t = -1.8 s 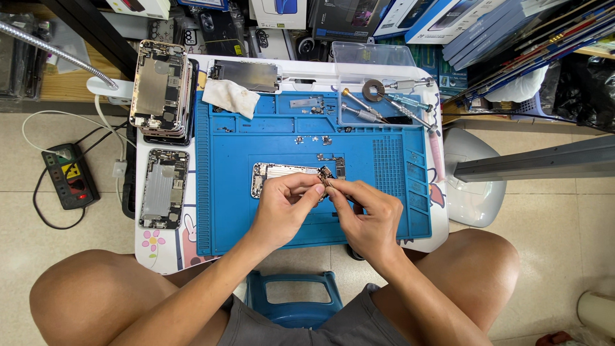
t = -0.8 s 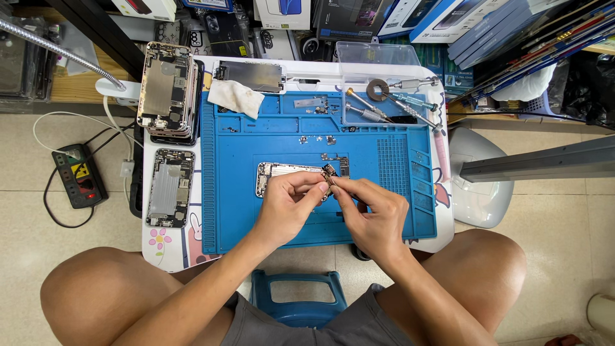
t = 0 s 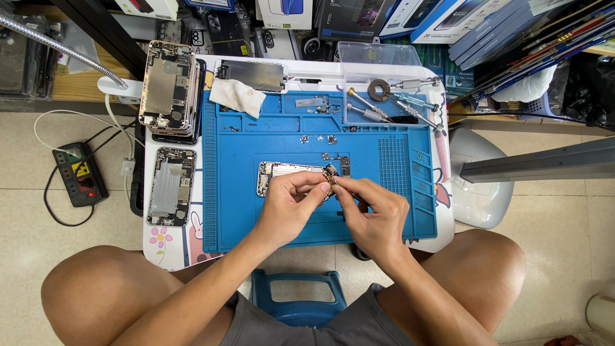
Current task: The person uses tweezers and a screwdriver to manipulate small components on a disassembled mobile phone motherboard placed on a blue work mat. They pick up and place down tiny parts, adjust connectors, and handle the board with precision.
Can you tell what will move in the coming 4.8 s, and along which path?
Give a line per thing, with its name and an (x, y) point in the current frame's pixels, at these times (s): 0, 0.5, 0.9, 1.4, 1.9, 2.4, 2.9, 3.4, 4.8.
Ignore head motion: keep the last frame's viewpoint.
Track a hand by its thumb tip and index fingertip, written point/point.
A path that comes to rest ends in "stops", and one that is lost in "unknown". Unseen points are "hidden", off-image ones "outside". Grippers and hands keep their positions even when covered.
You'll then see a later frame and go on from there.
curved metal tweezers: (357, 200) (350, 181) (351, 189) (353, 183) (355, 177) (364, 174) (350, 186) stops
right hand: (341, 183)/(331, 180) (354, 186)/(344, 186) (354, 182)/(352, 197) (380, 179)/(380, 166) (365, 178)/(365, 170) (362, 171)/(349, 162) (346, 186)/(341, 178) stops

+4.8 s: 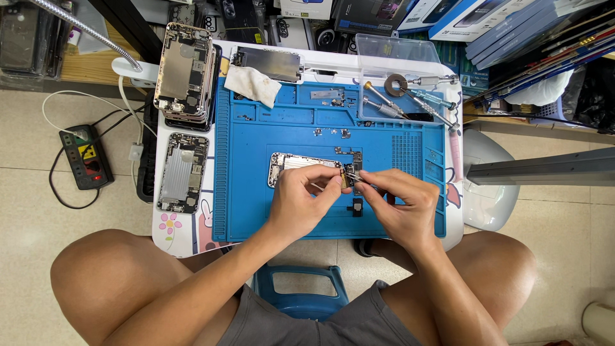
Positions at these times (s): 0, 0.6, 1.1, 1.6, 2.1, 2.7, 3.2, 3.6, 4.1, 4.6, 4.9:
small black flex cable assembly: (347, 175) (343, 170) (305, 135) hidden hidden hidden (247, 118) stops
curved metal tweezers: (363, 181) hidden (428, 196) (418, 208) (380, 215) (262, 131) (226, 95) (205, 94) (192, 84) (268, 151) (370, 168)
white wiping cloth: (253, 85) (253, 85) (253, 85) (253, 85) (253, 85) (260, 81) (200, 60) (217, 72) (234, 84) (247, 92) (246, 87)
tiny metal piece: hidden (371, 166) (383, 156) (380, 154) (371, 158) (312, 109) hidden hidden hidden hidden hidden
left hand: (340, 178)/(346, 173) (337, 173)/(344, 167) (310, 137)/(314, 135) (252, 113)/(253, 115) (261, 126)/(255, 125) (264, 95)/(261, 96) (175, 47)/(180, 42) (221, 88)/(222, 86) (215, 81)/(220, 70) (234, 109)/(243, 91) (255, 111)/(257, 109)
right hand: (361, 181)/(359, 173) (377, 172)/(376, 166) (392, 161)/(388, 159) (392, 161)/(386, 157) (383, 164)/(377, 161) (319, 114)/(312, 109) (275, 90)/(271, 83) (270, 99)/(267, 93) (270, 84)/(267, 80) (356, 122)/(351, 119) (420, 144)/(405, 133)

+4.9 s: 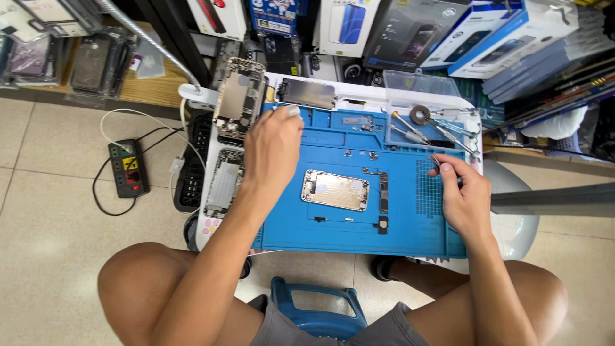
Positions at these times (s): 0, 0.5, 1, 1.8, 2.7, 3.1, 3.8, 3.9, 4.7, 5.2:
curved metal tweezers: (440, 165) (455, 189) (441, 187) (441, 182) stops
blue precision screwdriver: (454, 127) (454, 127) (454, 127) (454, 127) (454, 127) (449, 158) (400, 192) (394, 193) stops
left hand: (299, 133)/(300, 131) (329, 187)/(335, 178) (339, 205)/(342, 184) (352, 209)/(358, 201) stops
right hand: (446, 167)/(432, 157) (433, 193)/(430, 181) (430, 197)/(427, 188) (464, 171)/(469, 173) (470, 136)/(469, 129) (451, 157)/(454, 151) (389, 197)/(389, 193) (385, 198)/(385, 194) stops

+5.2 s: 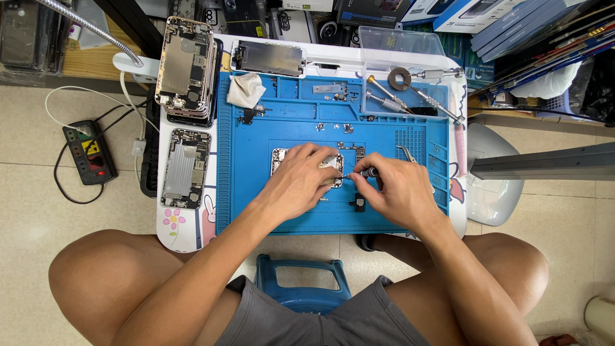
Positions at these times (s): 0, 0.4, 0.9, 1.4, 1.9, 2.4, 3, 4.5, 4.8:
blue precision screwdriver: (367, 172) (349, 176) (350, 175) (350, 175) (355, 176) (352, 176) (347, 177) hidden hidden
right hand: (356, 175)/(357, 171) (352, 167)/(349, 165) (350, 170)/(346, 159) (349, 172)/(350, 165) (351, 171)/(351, 163) (347, 175)/(344, 165) (351, 178)/(348, 175) stops

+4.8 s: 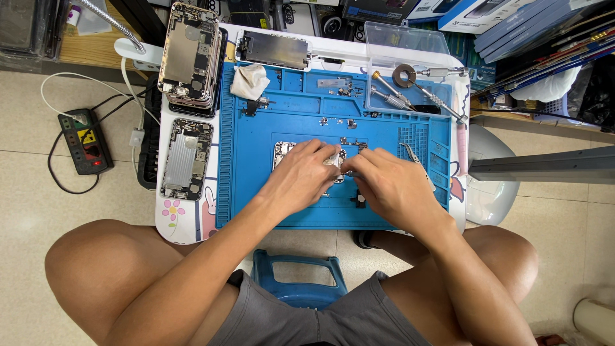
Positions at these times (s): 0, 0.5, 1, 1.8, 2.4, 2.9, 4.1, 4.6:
right hand: (357, 175)/(348, 171) (359, 177)/(352, 169) (361, 178)/(356, 171) (355, 177)/(382, 196) (359, 177)/(361, 175) (355, 174)/(345, 162) (353, 176)/(348, 171) (349, 174)/(343, 168)

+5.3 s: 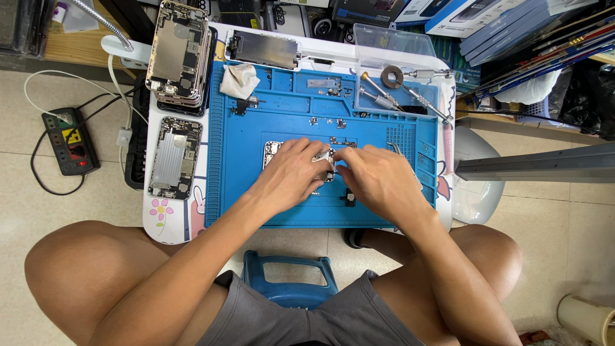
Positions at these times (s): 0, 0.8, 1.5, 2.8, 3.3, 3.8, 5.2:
blue precision screwdriver: hidden (343, 170) (354, 167) (426, 87) stops
silver precision screwdriver: (427, 74) (427, 74) (427, 74) (427, 74) (427, 74) (427, 73) (358, 164)
right hand: (343, 168)/(341, 162) (345, 168)/(342, 155) (348, 168)/(350, 162) (431, 90)/(430, 83) (452, 72)/(451, 65) (445, 79)/(442, 71) (350, 161)/(353, 164)

